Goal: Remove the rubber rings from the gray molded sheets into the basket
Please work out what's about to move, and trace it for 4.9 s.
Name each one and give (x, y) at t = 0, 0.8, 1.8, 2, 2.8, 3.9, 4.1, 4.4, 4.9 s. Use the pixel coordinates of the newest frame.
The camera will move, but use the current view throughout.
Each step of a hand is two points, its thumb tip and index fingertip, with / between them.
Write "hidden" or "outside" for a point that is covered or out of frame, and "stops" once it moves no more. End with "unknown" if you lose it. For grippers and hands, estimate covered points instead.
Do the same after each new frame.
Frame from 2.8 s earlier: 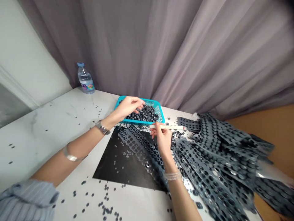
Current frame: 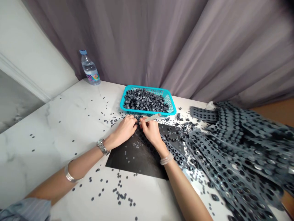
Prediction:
white pen-shaped tool: (152, 118) (160, 116) (149, 119) (147, 119) (158, 116) (147, 117) stops
left hand: (137, 124)/(139, 126) (133, 117)/(132, 118) (135, 126)/(137, 126) (134, 124)/(136, 128) (128, 115)/(130, 115) (134, 121)/(136, 123) (134, 121)/(136, 122) (134, 122)/(136, 121) (132, 111)/(131, 113)
right hand: (141, 119)/(140, 124) (149, 113)/(145, 119) (139, 121)/(137, 125) (138, 121)/(136, 124) (146, 114)/(144, 119) (139, 118)/(136, 120) stops

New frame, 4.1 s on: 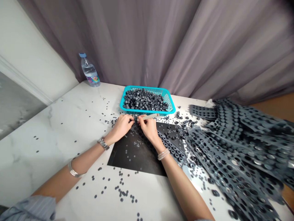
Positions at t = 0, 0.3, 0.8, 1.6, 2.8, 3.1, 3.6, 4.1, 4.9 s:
white pen-shaped tool: (149, 117) (148, 117) (148, 117) (154, 116) (145, 118) (153, 116) (174, 108) (199, 103) (221, 158)
left hand: (134, 121)/(136, 122) (134, 121)/(136, 121) (131, 111)/(131, 112) (133, 113)/(133, 111) (132, 118)/(131, 117) (129, 110)/(130, 111) (132, 111)/(136, 112) (156, 88)/(154, 81) (144, 143)/(142, 144)
right hand: (139, 117)/(137, 120) (139, 117)/(137, 120) (139, 117)/(137, 120) (143, 115)/(140, 120) (136, 119)/(134, 121) (142, 114)/(139, 118) (160, 103)/(156, 108) (184, 98)/(176, 102) (205, 149)/(194, 149)

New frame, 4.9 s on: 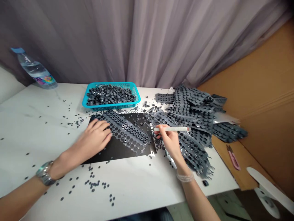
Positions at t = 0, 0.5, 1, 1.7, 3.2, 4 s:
white pen-shaped tool: (172, 129) (165, 134) (164, 135) (174, 133) (164, 136) (173, 133)
small black rubber ring: hidden (148, 138) (145, 135) (142, 130) hidden hidden
left hand: (112, 135)/(112, 136) (146, 139)/(147, 141) (147, 138)/(149, 141) (139, 132)/(142, 127) (146, 142)/(146, 143) (139, 134)/(138, 134)
right hand: (161, 125)/(156, 128) (155, 133)/(153, 141) (154, 134)/(152, 141) (162, 130)/(157, 136) (154, 135)/(151, 142) (160, 131)/(156, 136)

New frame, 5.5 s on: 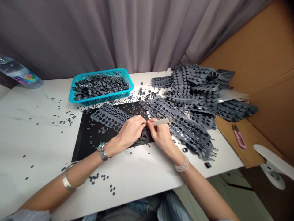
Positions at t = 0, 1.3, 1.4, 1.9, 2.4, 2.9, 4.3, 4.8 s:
white pen-shaped tool: (160, 122) (162, 121) (162, 121) (161, 123) (173, 123) (161, 134) (153, 146) (155, 149)
gray molded rubber sheet: (120, 122) (120, 122) (120, 122) (120, 122) (120, 122) (120, 122) (116, 126) (117, 125)
small black rubber ring: hidden (144, 128) (144, 128) (137, 124) (129, 120) hidden hidden hidden
left hand: (143, 123)/(145, 126) (139, 123)/(144, 118) (141, 125)/(145, 124) (144, 129)/(145, 132) (127, 120)/(127, 120) (100, 69)/(103, 68) (93, 117)/(93, 114) (94, 121)/(95, 119)
right hand: (149, 122)/(146, 126) (151, 121)/(150, 129) (151, 122)/(150, 130) (149, 124)/(148, 131) (157, 118)/(152, 118) (148, 125)/(144, 122) (142, 136)/(137, 132) (143, 139)/(138, 136)

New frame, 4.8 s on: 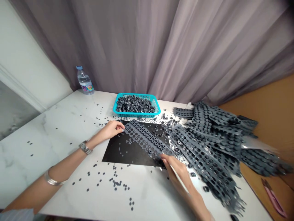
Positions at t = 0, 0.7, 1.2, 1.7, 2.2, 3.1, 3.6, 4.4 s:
white pen-shaped tool: (176, 174) (177, 168) (167, 159) (169, 155) (173, 154) (178, 153) (173, 177) (161, 158)
gray molded rubber sheet: (146, 140) (143, 138) (143, 138) (143, 138) (143, 138) (143, 138) (148, 141) (131, 145)
small black rubber ring: hidden (137, 134) (144, 145) (147, 144) hidden hidden hidden hidden
left hand: (125, 130)/(125, 129) (133, 135)/(135, 132) (141, 141)/(145, 142) (143, 143)/(147, 144) (129, 136)/(136, 137) (124, 97)/(129, 99) (131, 122)/(132, 122) (123, 121)/(125, 115)
right hand: (166, 161)/(161, 157) (164, 146)/(157, 146) (147, 144)/(141, 139) (148, 141)/(142, 141) unknown

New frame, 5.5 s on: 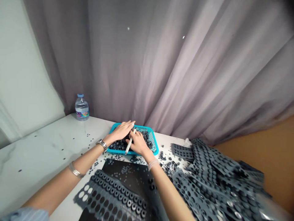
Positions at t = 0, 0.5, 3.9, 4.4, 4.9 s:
white pen-shaped tool: (130, 142) (147, 137) (177, 208) (177, 203) (171, 201)
left hand: (133, 126)/(135, 122) (128, 136)/(129, 128) (141, 216)/(139, 219) (146, 208)/(147, 203) (145, 206)/(144, 207)
right hand: (129, 140)/(130, 138) (147, 138)/(145, 136) (161, 188)/(157, 178) (160, 195)/(154, 200) (156, 197)/(152, 208)

